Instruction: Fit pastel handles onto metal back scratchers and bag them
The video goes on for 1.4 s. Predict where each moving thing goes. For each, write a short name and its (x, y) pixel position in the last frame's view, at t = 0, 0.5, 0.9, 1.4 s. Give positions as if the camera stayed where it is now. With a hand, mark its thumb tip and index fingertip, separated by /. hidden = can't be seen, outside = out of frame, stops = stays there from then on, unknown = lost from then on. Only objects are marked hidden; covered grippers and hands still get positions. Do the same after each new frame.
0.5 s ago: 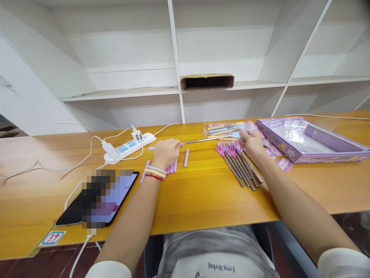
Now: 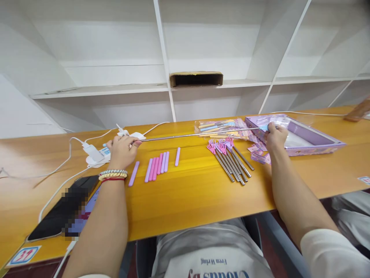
telescopic metal back scratcher with light blue handle: (194, 135) (186, 138) (189, 151) (189, 153)
left hand: (140, 141)/(140, 142) (158, 143)/(157, 145) (195, 151)/(190, 154) (194, 156)/(188, 154)
right hand: (270, 122)/(272, 130) (239, 130)/(240, 138) (205, 146)/(210, 155) (207, 149)/(212, 155)

